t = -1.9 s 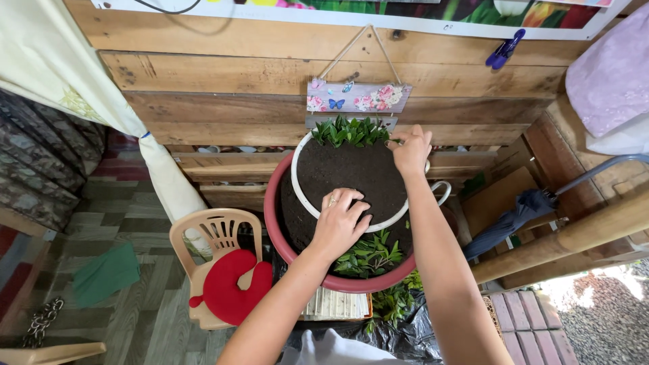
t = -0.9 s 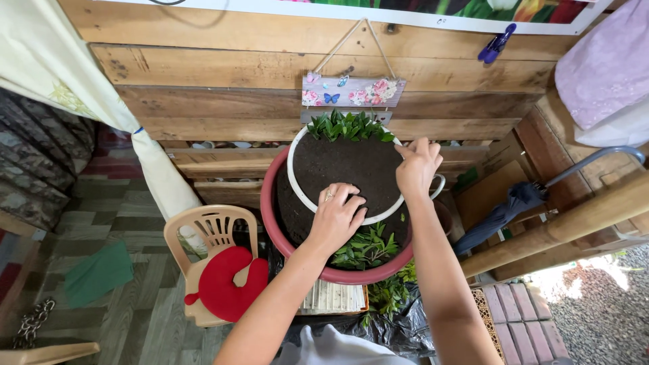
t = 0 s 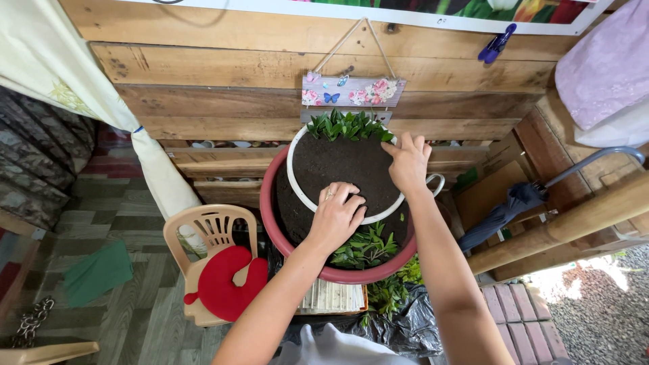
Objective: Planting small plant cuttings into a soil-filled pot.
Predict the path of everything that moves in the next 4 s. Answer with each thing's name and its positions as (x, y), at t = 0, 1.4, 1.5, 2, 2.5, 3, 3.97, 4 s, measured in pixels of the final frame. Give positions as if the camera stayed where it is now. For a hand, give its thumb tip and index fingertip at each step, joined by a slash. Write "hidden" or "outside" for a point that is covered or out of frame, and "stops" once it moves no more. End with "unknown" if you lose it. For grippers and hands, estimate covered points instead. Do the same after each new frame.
dark green leafy cutting: hidden hidden hidden hidden (357, 223) (378, 215) (373, 198) (373, 197)
left hand: (363, 210)/(361, 203) (352, 198)/(346, 197) (352, 197)/(345, 198) (338, 189)/(333, 190) (336, 196)/(338, 193) (366, 226)/(361, 223) (363, 215)/(358, 212) (363, 216)/(358, 212)
right hand: (398, 158)/(382, 145) (374, 216)/(380, 220) (376, 228)/(383, 229) (336, 243)/(337, 231) (366, 222)/(364, 221) (390, 214)/(388, 212) (368, 205)/(369, 204) (369, 204)/(369, 204)

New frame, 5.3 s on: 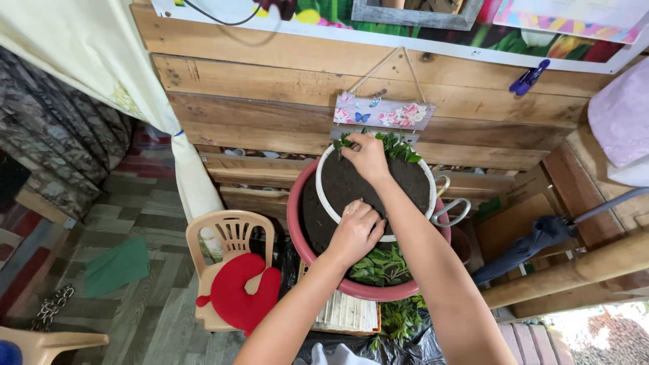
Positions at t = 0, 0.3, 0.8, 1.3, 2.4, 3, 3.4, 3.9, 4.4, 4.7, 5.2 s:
left hand: (382, 223)/(376, 223) (380, 221)/(375, 221) (380, 222)/(374, 223) (379, 223)/(375, 222) (380, 224)/(374, 223) (379, 226)/(373, 225) (380, 221)/(374, 219) (366, 186)/(362, 164) (378, 194)/(374, 170) (389, 192)/(381, 169) (408, 187)/(393, 165)
right hand: (343, 150)/(347, 139) (336, 149)/(339, 141) (339, 154)/(339, 146) (334, 158)/(334, 149) (356, 169)/(338, 159) (361, 168)/(346, 157) (384, 161)/(365, 148) (376, 182)/(367, 164) (418, 165)/(412, 158) (428, 164)/(423, 158) (429, 158)/(419, 158)

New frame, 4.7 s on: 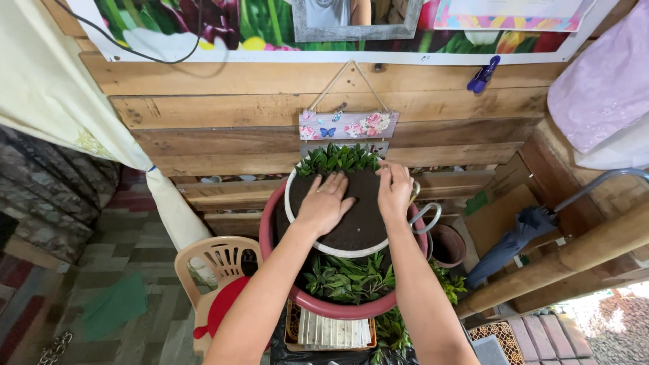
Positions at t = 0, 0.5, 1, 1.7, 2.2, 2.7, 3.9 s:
left hand: (352, 200)/(344, 179) (372, 193)/(357, 173) (375, 192)/(369, 175) (335, 203)/(323, 184) (335, 196)/(322, 173) (336, 196)/(324, 180) (349, 196)/(339, 177)
right hand: (386, 169)/(381, 164) (385, 163)/(377, 164) (381, 168)/(377, 165) (346, 183)/(336, 171) (341, 183)/(332, 172) (343, 182)/(333, 175) (367, 181)/(354, 169)

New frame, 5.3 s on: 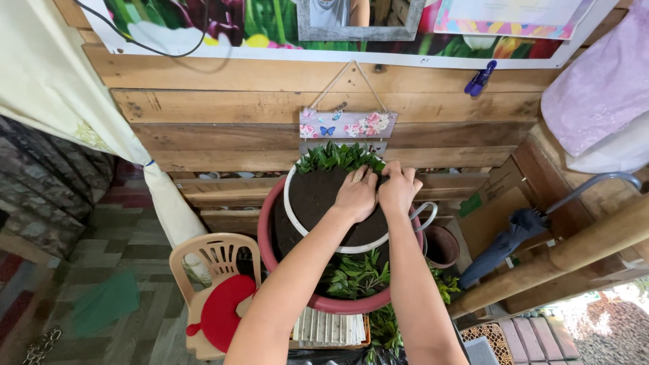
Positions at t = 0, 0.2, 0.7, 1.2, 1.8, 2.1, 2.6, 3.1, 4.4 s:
left hand: (378, 192)/(372, 176) (372, 190)/(373, 175) (335, 200)/(327, 181) (311, 204)/(301, 188) (309, 212)/(298, 187) (309, 213)/(298, 188) stops
right hand: (389, 180)/(385, 171) (385, 179)/(383, 172) (395, 179)/(388, 170) (347, 197)/(324, 184) (329, 197)/(306, 182) (328, 199)/(305, 180) (351, 207)/(330, 185) (361, 201)/(347, 178) (384, 199)/(369, 176)

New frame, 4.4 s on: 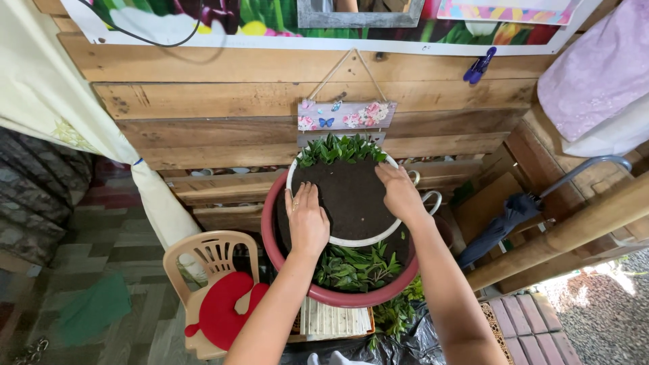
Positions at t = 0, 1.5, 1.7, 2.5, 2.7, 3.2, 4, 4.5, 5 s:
left hand: (319, 207)/(312, 185) (319, 210)/(306, 182) (318, 210)/(307, 183) (318, 209)/(309, 182) (317, 208)/(309, 182) (317, 208)/(309, 182) (352, 211)/(351, 207) (359, 245)/(362, 240) (353, 238)/(355, 233)
right hand: (393, 190)/(377, 168) (333, 198)/(312, 175) (354, 194)/(332, 177) (379, 187)/(367, 167) (372, 192)/(353, 172) (341, 191)/(320, 175) (387, 253)/(387, 249) (382, 241)/(382, 230) (370, 244)/(373, 236)

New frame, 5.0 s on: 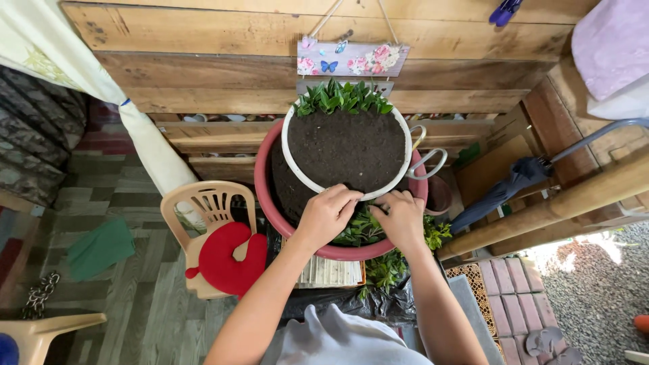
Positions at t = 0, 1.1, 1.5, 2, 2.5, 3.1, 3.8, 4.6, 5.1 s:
light green leafy cutting: hidden (372, 200) (364, 170) (376, 168) (368, 171) (400, 120) stops
left hand: (355, 201)/(358, 196) (356, 202)/(361, 194) (348, 177)/(353, 170) (355, 181)/(359, 176) (357, 182)/(358, 176) (356, 180)/(357, 172) (355, 181)/(358, 173) (355, 180)/(357, 173) (348, 175)/(353, 167)
right hand: (372, 208)/(376, 201) (381, 202)/(374, 193) (363, 186)/(363, 170) (369, 173)/(370, 160) (372, 176)/(370, 169) (405, 123)/(404, 117) (399, 128)/(400, 117) (399, 136)/(377, 126) (380, 195)/(373, 189)

